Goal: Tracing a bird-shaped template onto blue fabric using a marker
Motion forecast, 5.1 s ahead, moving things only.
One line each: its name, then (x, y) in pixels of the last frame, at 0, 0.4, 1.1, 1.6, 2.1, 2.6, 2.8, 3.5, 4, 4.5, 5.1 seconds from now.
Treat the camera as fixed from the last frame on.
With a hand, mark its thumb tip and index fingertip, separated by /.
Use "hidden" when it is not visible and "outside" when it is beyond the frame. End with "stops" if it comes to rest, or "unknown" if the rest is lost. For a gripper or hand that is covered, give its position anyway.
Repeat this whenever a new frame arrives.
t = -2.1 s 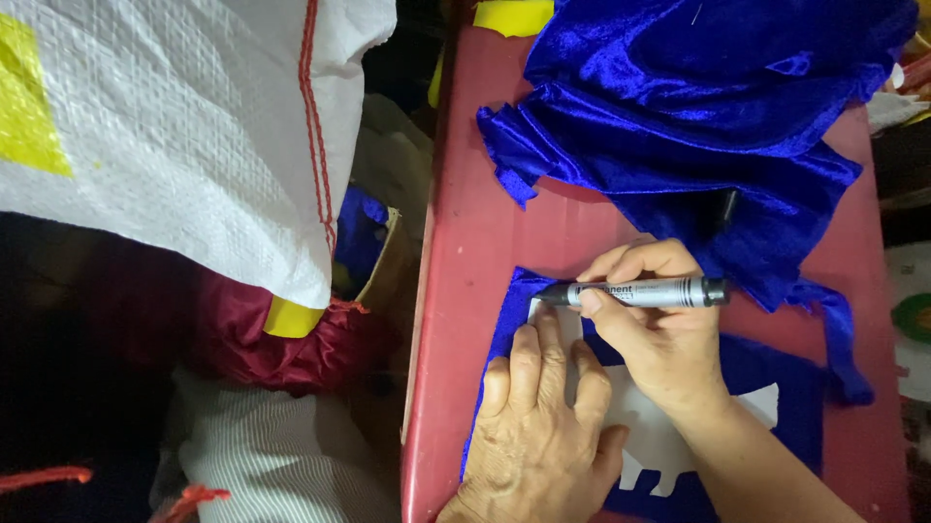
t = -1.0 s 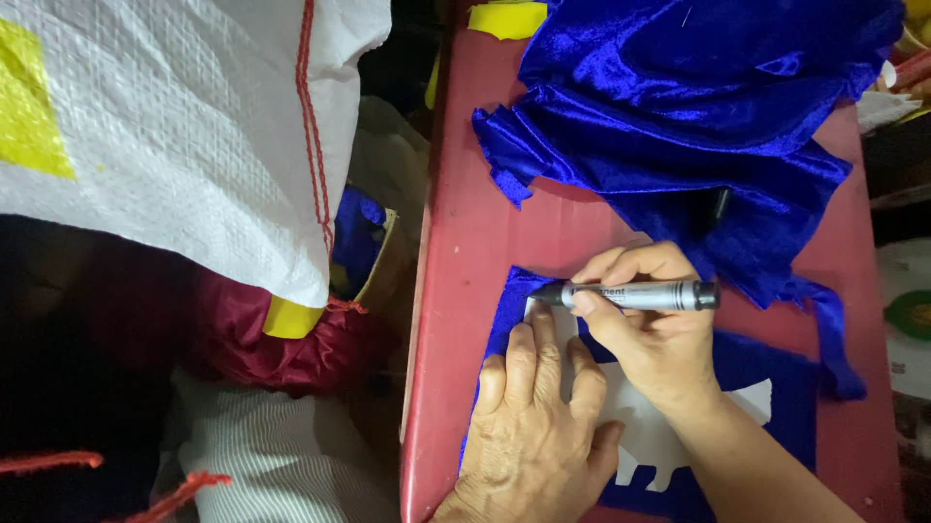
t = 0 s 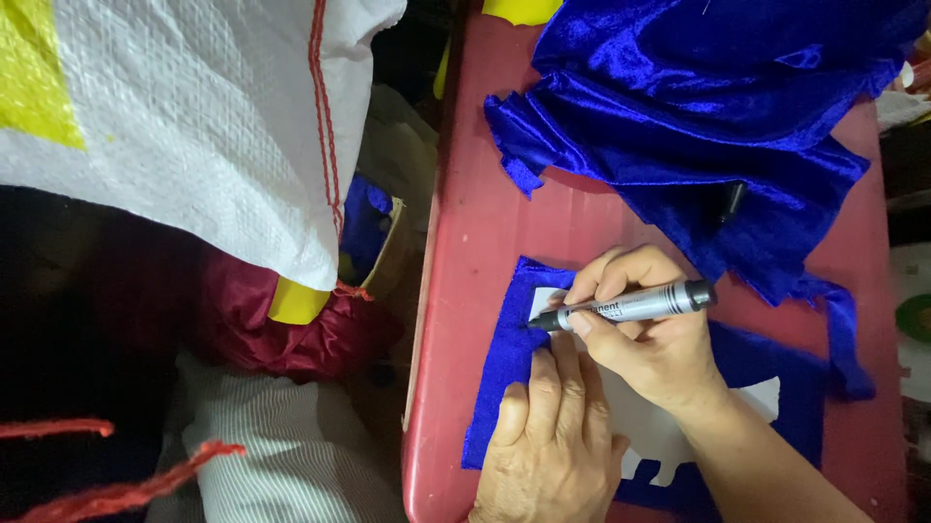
black and silver permanent marker: (628, 307) (630, 307) outside (918, 519) (828, 481) (880, 495) outside outside outside (904, 516) (910, 519)
white bird-shaped paper template: (644, 417) (645, 415) (658, 405) (664, 408) (668, 407) (672, 409) (664, 411) (656, 402) (660, 403) (650, 398) (658, 399)
left hand: (620, 433)/(583, 349) (621, 436)/(585, 350) (628, 432)/(623, 367) (626, 431)/(642, 384) (631, 437)/(658, 390) (733, 450)/(777, 440) (730, 448)/(777, 447) (721, 482)/(745, 424) (718, 473)/(740, 436) (698, 469)/(741, 428) (709, 457)/(771, 437)
right hand: (575, 315)/(603, 300) (576, 315)/(605, 300) outside (872, 508)/(854, 461) (807, 508)/(804, 475) (820, 506)/(855, 489) (924, 513)/outside (897, 505)/outside (837, 508)/(866, 499) (827, 501)/(870, 504) (837, 502)/(873, 504)

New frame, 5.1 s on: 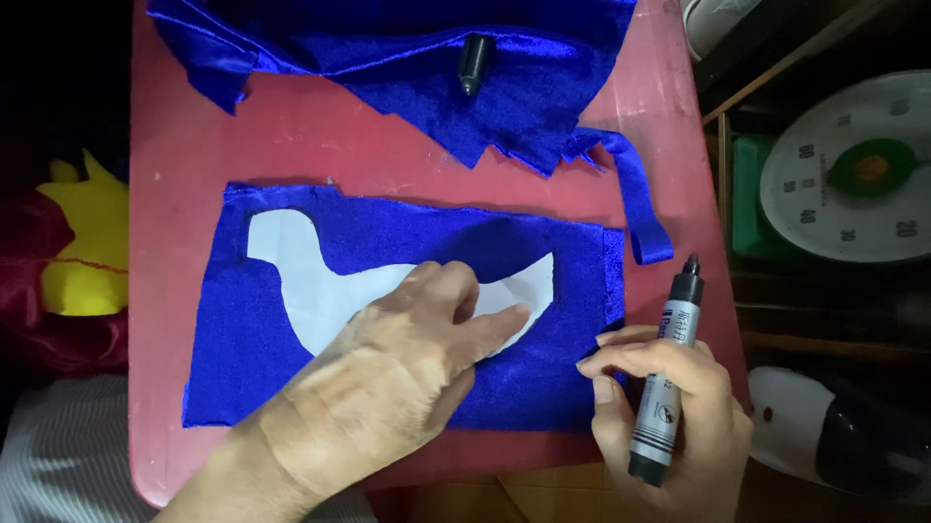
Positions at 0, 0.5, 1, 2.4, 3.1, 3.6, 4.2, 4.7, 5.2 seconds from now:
black and silver permanent marker: (668, 373) (722, 381) (668, 351) (702, 258) (662, 272) (660, 280) (637, 273) (639, 271) (650, 275)
left hand: (463, 353)/(528, 314) (506, 333)/(549, 303) (501, 339)/(550, 295) (496, 339)/(535, 280) (503, 345)/(549, 270) (504, 344)/(549, 270) (505, 339)/(544, 269) stops
right hand: (597, 372)/(625, 364) (689, 372)/(672, 330) (601, 340)/(647, 326) (649, 259)/(699, 240) (608, 268)/(653, 254) (607, 267)/(654, 257) (584, 266)/(628, 256) (585, 263)/(629, 254) (596, 261)/(644, 253)

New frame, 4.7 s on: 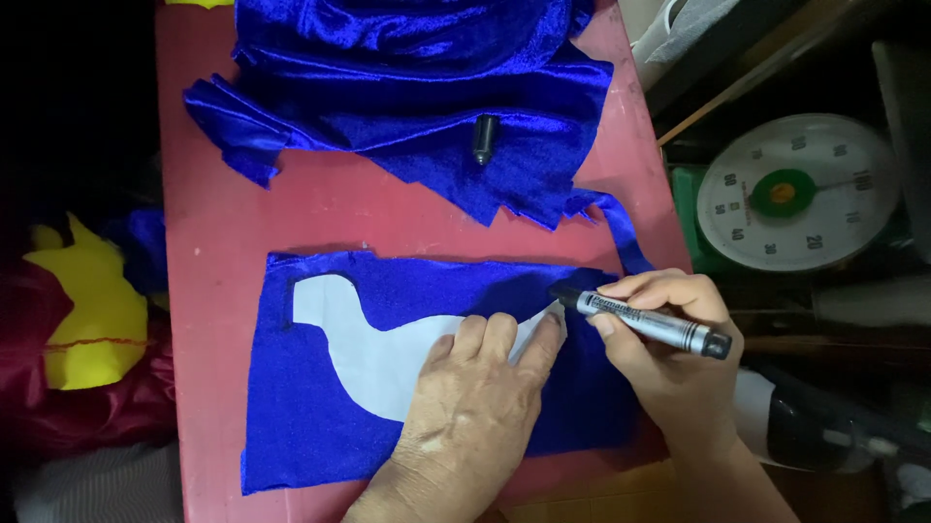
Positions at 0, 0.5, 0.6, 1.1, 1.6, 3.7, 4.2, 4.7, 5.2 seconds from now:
black and silver permanent marker: (644, 320) (653, 322) (656, 317) (689, 308) (699, 309) (704, 281) outside outside (656, 391)
white bird-shaped paper template: (413, 356) (414, 358) (413, 356) (412, 354) (413, 358) outside outside outside (453, 408)
left hand: (528, 377)/(556, 312) (527, 378)/(558, 310) (529, 376)/(554, 318) (536, 374)/(543, 324) (525, 375)/(517, 326) outside outside outside outside/(199, 506)
right hand: (598, 313)/(637, 307) (608, 312)/(648, 306) (609, 309)/(649, 303) (637, 299)/(684, 294) (657, 290)/(701, 295) (680, 278)/(703, 240) outside/(755, 503) outside (564, 405)/(633, 378)

